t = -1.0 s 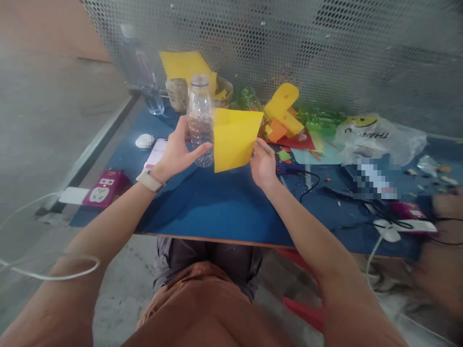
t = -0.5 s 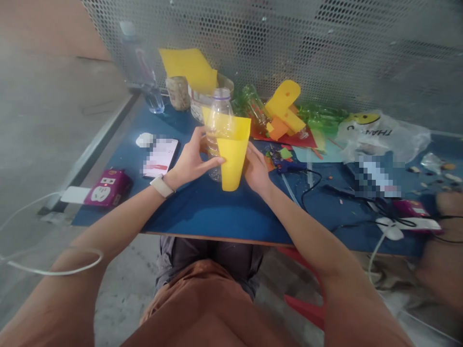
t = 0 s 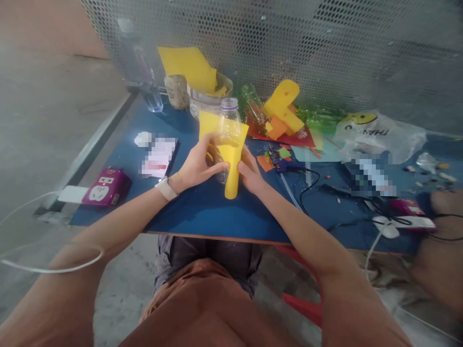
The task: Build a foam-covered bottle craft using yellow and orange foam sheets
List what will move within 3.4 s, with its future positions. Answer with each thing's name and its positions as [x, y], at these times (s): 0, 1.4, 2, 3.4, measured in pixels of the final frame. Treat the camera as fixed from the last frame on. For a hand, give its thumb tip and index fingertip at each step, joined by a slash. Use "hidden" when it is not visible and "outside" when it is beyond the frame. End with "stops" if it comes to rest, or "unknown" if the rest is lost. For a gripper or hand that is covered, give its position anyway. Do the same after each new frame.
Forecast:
clear uncapped plastic bottle: [227, 138] [244, 143] [247, 142] [240, 138]
left hand: [229, 166]/[221, 141] [227, 164]/[222, 150] [226, 162]/[224, 154] [226, 165]/[228, 144]
right hand: [237, 163]/[226, 144] [220, 173]/[225, 152] [222, 171]/[231, 153] [228, 174]/[230, 144]

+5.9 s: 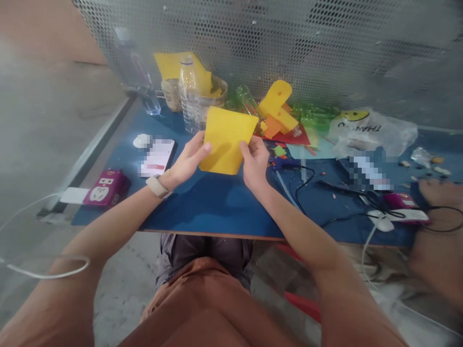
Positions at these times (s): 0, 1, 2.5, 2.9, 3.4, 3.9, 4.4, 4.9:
yellow foam sheet: [226, 141] [198, 138] [220, 140] [220, 123] [219, 120] [212, 125] [203, 138] [202, 141]
red-handled scissors: hidden [226, 147] [267, 133] [271, 132] [267, 133] [242, 157] [245, 147] [241, 146]
left hand: [213, 147]/[220, 139] [193, 135]/[193, 130] [207, 148]/[200, 143] [213, 149]/[209, 144] [210, 150]/[211, 147] [213, 153]/[216, 163] [217, 161]/[212, 169] [215, 158]/[210, 169]
right hand: [241, 140]/[241, 139] [223, 153]/[229, 163] [242, 135]/[254, 141] [247, 132]/[254, 138] [241, 134]/[250, 138] [222, 155]/[228, 154] [224, 150]/[234, 152] [222, 153]/[233, 153]

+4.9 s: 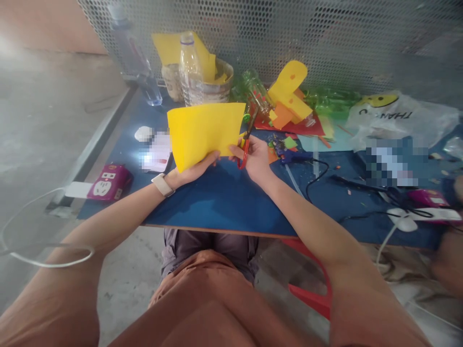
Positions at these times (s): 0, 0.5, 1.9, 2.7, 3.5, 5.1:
yellow foam sheet: [205, 133] [193, 127] [182, 125] [177, 127] [176, 127] hidden
red-handled scissors: [247, 138] [243, 138] [231, 163] [229, 163] [228, 161] [236, 179]
right hand: [226, 146]/[239, 146] [224, 143]/[235, 147] [215, 166]/[226, 174] [216, 166]/[225, 175] [215, 163]/[227, 175] [218, 166]/[229, 176]

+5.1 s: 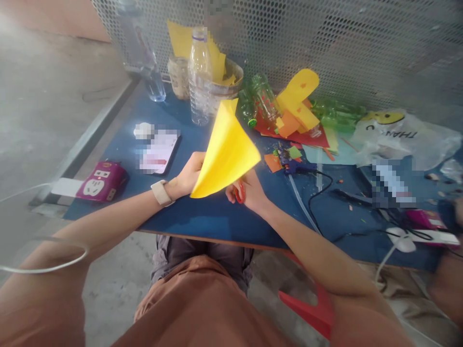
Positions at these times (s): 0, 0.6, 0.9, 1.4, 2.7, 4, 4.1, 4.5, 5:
yellow foam sheet: hidden [214, 135] [202, 125] hidden [204, 131] [210, 140] [211, 139] [209, 139] [214, 143]
red-handled scissors: [239, 188] [235, 168] [235, 167] [235, 166] [239, 166] [244, 162] [244, 162] [243, 162] [247, 161]
right hand: [221, 174]/[231, 184] [223, 166]/[226, 179] [224, 165]/[230, 180] [224, 164]/[233, 182] [229, 161]/[232, 178] [237, 157]/[235, 177] [237, 157]/[234, 176] [234, 158]/[233, 174] [243, 153]/[232, 169]

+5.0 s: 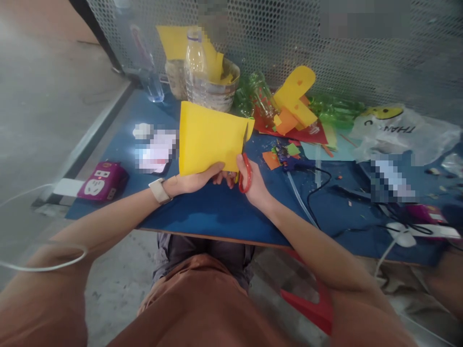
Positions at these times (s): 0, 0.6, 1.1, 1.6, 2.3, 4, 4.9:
yellow foam sheet: [211, 141] [213, 144] [213, 141] [214, 143] [202, 129] [205, 136] [227, 121]
red-handled scissors: [244, 157] [247, 156] [247, 155] [249, 153] [248, 146] hidden hidden
small yellow foam strip: hidden hidden hidden [255, 133] [240, 149] hidden hidden
left hand: [228, 162]/[220, 181] [231, 166]/[223, 184] [229, 164]/[221, 181] [229, 164]/[221, 180] [220, 149]/[217, 167] [223, 155]/[219, 171] [214, 136]/[209, 159]
right hand: [239, 150]/[230, 166] [242, 149]/[229, 168] [241, 148]/[234, 166] [244, 145]/[238, 166] [232, 161]/[248, 151] unknown

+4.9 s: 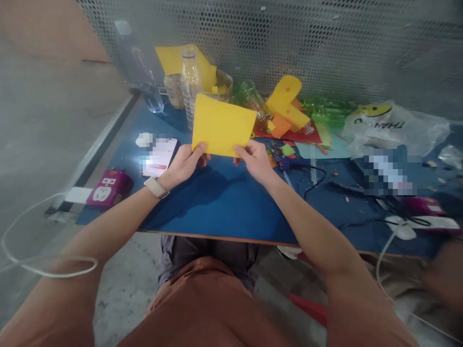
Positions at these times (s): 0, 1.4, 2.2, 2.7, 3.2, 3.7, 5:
clear uncapped plastic bottle: [191, 91] [202, 111] [221, 132] [238, 135] [248, 135] [246, 136] [244, 139]
yellow foam sheet: [222, 127] [238, 138] [225, 157] [224, 159] [232, 155] [237, 157] [236, 159]
left hand: [211, 141]/[208, 163] [209, 123]/[195, 106] [223, 163]/[209, 137] [219, 159]/[220, 148] [223, 163]/[218, 142] [226, 166]/[225, 156] [229, 168]/[224, 169]
right hand: [232, 144]/[232, 152] [260, 126]/[255, 142] [243, 146]/[231, 137] [222, 164]/[233, 137] [232, 162]/[240, 136] [237, 163]/[239, 135] [227, 163]/[240, 140]

